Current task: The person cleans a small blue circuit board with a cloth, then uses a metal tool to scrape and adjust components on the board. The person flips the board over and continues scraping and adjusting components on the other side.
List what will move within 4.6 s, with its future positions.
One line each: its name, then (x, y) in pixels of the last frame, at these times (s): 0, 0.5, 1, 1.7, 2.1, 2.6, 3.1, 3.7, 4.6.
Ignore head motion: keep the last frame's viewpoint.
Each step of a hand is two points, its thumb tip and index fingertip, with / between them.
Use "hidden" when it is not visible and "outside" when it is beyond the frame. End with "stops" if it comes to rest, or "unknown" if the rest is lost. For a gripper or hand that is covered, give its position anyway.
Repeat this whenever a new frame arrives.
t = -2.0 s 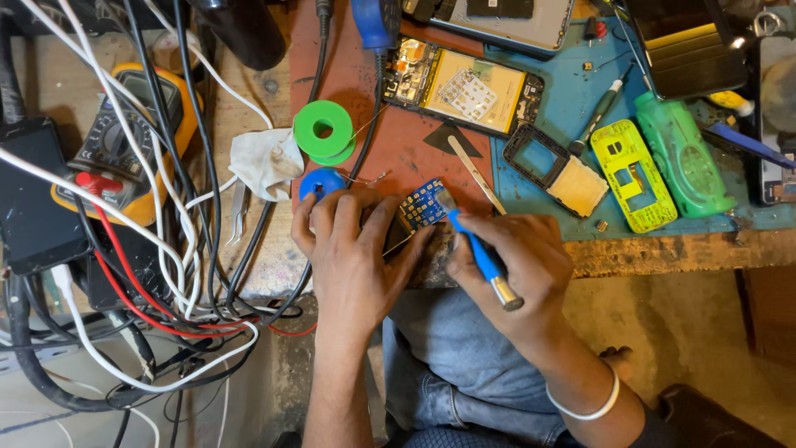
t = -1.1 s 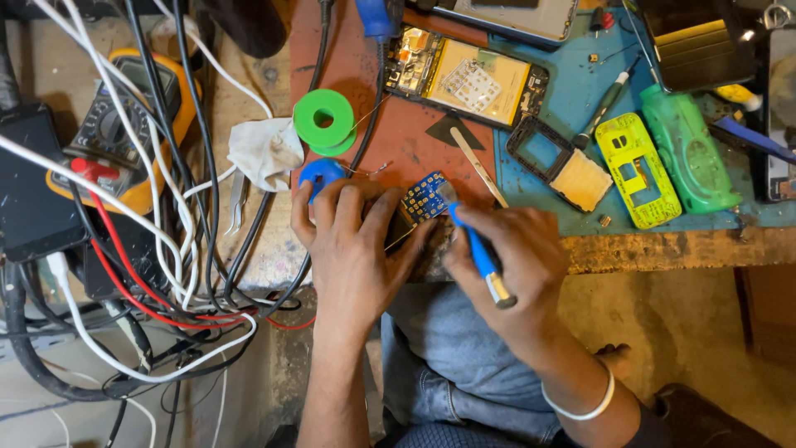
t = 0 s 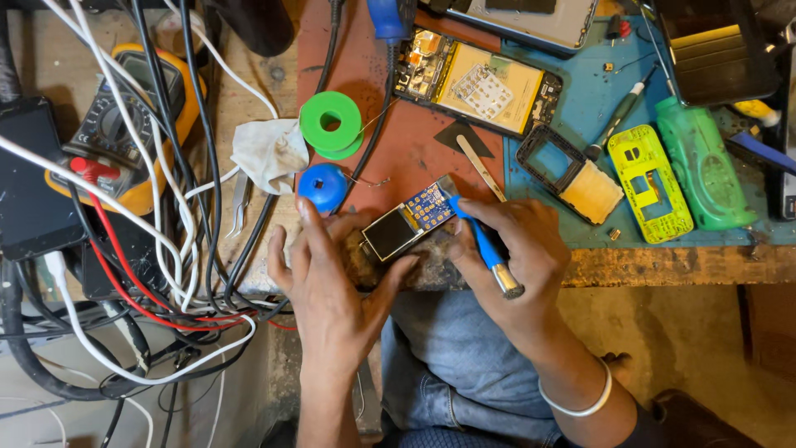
small blue circuit board with screen: (409, 220) (409, 220) (415, 205) (394, 183) (385, 177) (373, 180) (371, 173) (371, 185) (375, 185)
blue-handled metal scraper brush: (480, 238) (521, 250) (433, 204) (437, 176) (442, 165) (423, 168) (447, 167) (433, 214) (415, 222)
left hand: (410, 257)/(304, 198) (427, 271)/(328, 210) (387, 251)/(329, 182) (383, 223)/(322, 156) (390, 212)/(341, 139) (368, 219)/(320, 151) (378, 200)/(324, 132) (369, 217)/(341, 171) (368, 215)/(343, 170)
right hand: (456, 237)/(466, 204) (494, 260)/(521, 211) (390, 247)/(415, 202) (413, 205)/(421, 168) (422, 185)/(424, 154) (408, 190)/(406, 157) (430, 170)/(431, 129) (418, 209)/(424, 181) (400, 220)/(396, 192)

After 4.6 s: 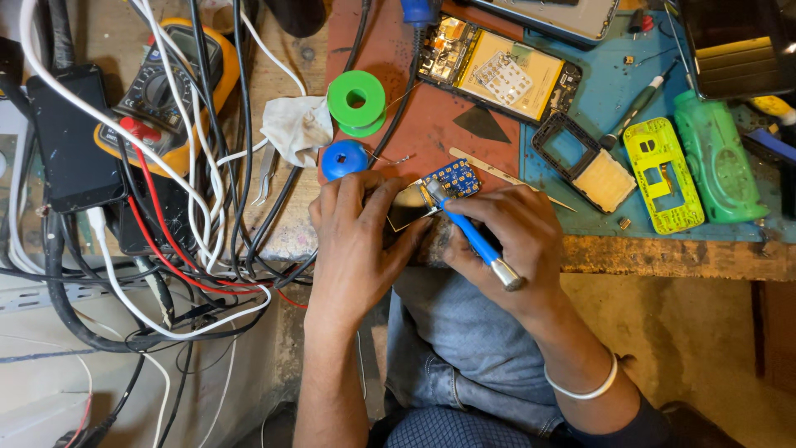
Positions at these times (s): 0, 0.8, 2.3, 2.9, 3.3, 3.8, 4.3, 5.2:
small blue circuit board with screen: (433, 194) (433, 196) (423, 194) (424, 197) (428, 200) (433, 204) stops
blue-handled metal scraper brush: (473, 235) (494, 241) (457, 252) (474, 248) (475, 250) (507, 262) (516, 265) (488, 247)
left hand: (423, 225)/(402, 178) (426, 227)/(403, 181) (413, 226)/(390, 179) (418, 228)/(395, 181) (420, 228)/(397, 180) (427, 235)/(403, 185) (432, 242)/(409, 192) (431, 242)/(406, 192)
right hand: (456, 232)/(456, 204) (475, 232)/(481, 203) (444, 241)/(450, 209) (448, 243)/(452, 211) (454, 246)/(458, 215) (485, 250)/(492, 224) (489, 248)/(501, 225) (462, 239)/(472, 208)

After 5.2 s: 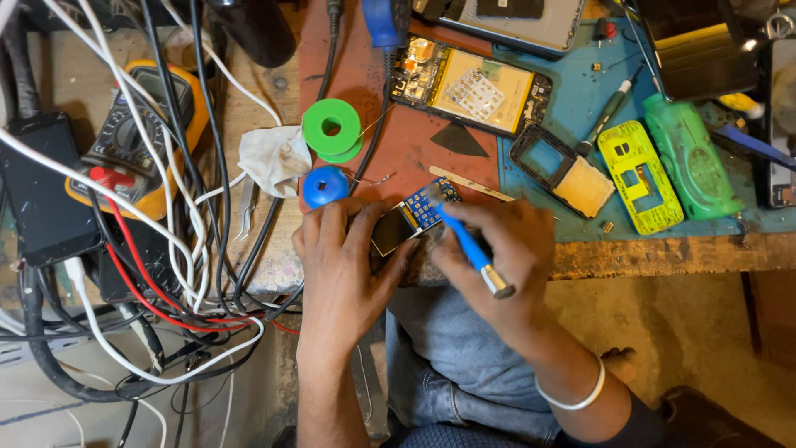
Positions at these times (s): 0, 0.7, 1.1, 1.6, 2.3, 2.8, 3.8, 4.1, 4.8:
small blue circuit board with screen: (414, 214) (411, 214) (404, 213) (397, 211) (390, 204) (387, 201) (373, 210) (390, 200) (390, 200)
blue-handled metal scraper brush: (470, 246) (470, 264) (477, 246) (471, 243) (431, 252) (423, 254) (341, 89) (332, 101) (332, 101)
black triangular sandpaper piece: (456, 139) (456, 139) (456, 139) (456, 139) (456, 139) (456, 139) (456, 139) (456, 139) (408, 130)
left hand: (414, 247)/(385, 199) (408, 245)/(379, 199) (405, 246)/(376, 200) (398, 244)/(372, 196) (386, 235)/(360, 189) (383, 232)/(357, 189) stops
right hand: (444, 241)/(450, 209) (455, 252)/(456, 228) (448, 238)/(454, 208) (444, 235)/(446, 207) (414, 249)/(417, 221) (414, 242)/(412, 215) (359, 146)/(367, 76) (464, 152)/(485, 100) (430, 140)/(444, 92)

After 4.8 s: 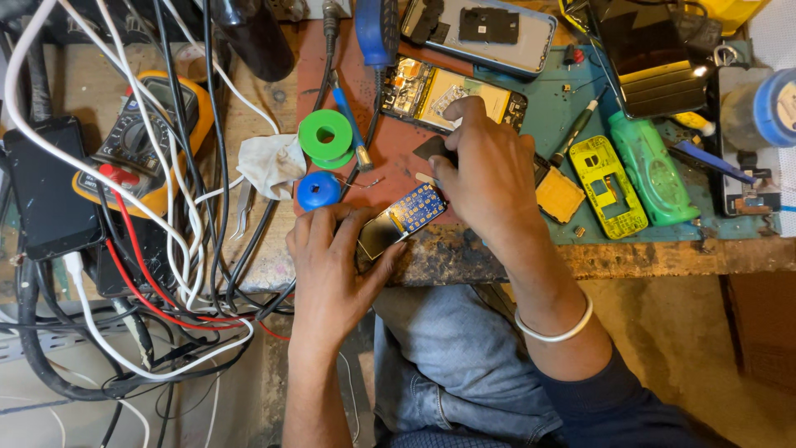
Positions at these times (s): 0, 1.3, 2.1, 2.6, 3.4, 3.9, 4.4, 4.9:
black triangular sandpaper piece: (433, 148) (439, 212) (449, 185) (443, 191) (427, 208) (417, 220) (431, 209) (430, 189)
right hand: (441, 161)/(456, 115) (450, 223)/(454, 213) (461, 204)/(475, 191) (452, 203)/(463, 196) (430, 219)/(440, 215) (421, 234)/(431, 226) (437, 219)/(447, 218) (437, 200)/(445, 191)

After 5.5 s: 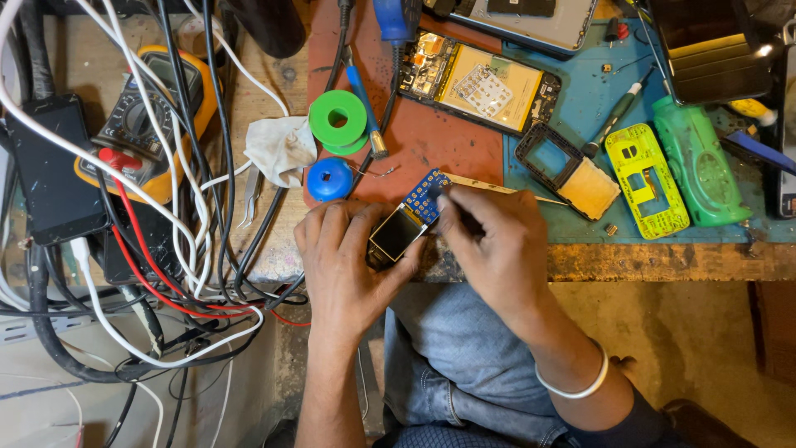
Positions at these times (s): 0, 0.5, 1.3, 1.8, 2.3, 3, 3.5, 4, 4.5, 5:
small blue circuit board with screen: (413, 215) (408, 222) (416, 218) (420, 215) (436, 191) (416, 214) stops
black triangular sandpaper piece: (444, 189) (419, 188) (449, 167) (446, 214) (417, 96) stops
stained white cloth: (281, 149) (281, 149) (281, 149) (281, 149) (273, 151) (449, 172) (436, 168) (432, 170) (450, 196) (442, 186)
right hand: (441, 203)/(449, 196) (426, 198)/(436, 188) (456, 179)/(469, 174) (448, 221)/(451, 200) (304, 173)/(293, 135) (445, 194)/(459, 184) (440, 209)/(426, 186) (435, 214)/(421, 187) (455, 232)/(437, 205) (453, 225)/(430, 199)

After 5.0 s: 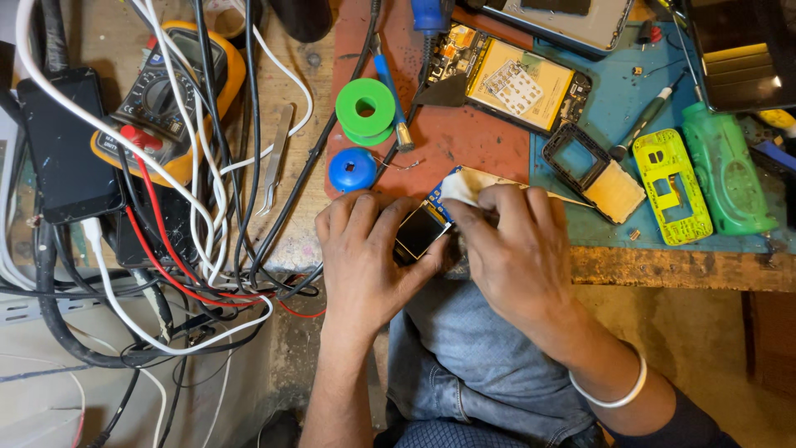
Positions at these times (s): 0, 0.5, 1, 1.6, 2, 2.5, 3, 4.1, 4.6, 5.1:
small blue circuit board with screen: (433, 218) (432, 221) (433, 217) (430, 219) (428, 222) (423, 225) (429, 218) (426, 220) (412, 230) (417, 222)
stained white cloth: (466, 187) (466, 188) (475, 180) (455, 159) (440, 161) (451, 184) (447, 153) (431, 167) (435, 176) (448, 152)
left hand: (442, 244)/(411, 196) (444, 245)/(415, 199) (442, 242)/(416, 196) (442, 245)/(411, 200) (442, 245)/(413, 196) (440, 244)/(411, 198) (439, 245)/(412, 197) (434, 245)/(404, 200) (428, 246)/(398, 201) (425, 246)/(399, 201)
right hand: (473, 227)/(451, 200) (475, 263)/(448, 207) (478, 258)/(464, 192) (465, 257)/(460, 178) (455, 243)/(439, 177) (468, 281)/(448, 210) (454, 238)/(456, 165) (443, 259)/(426, 190) (447, 272)/(431, 199) (449, 239)/(456, 163)

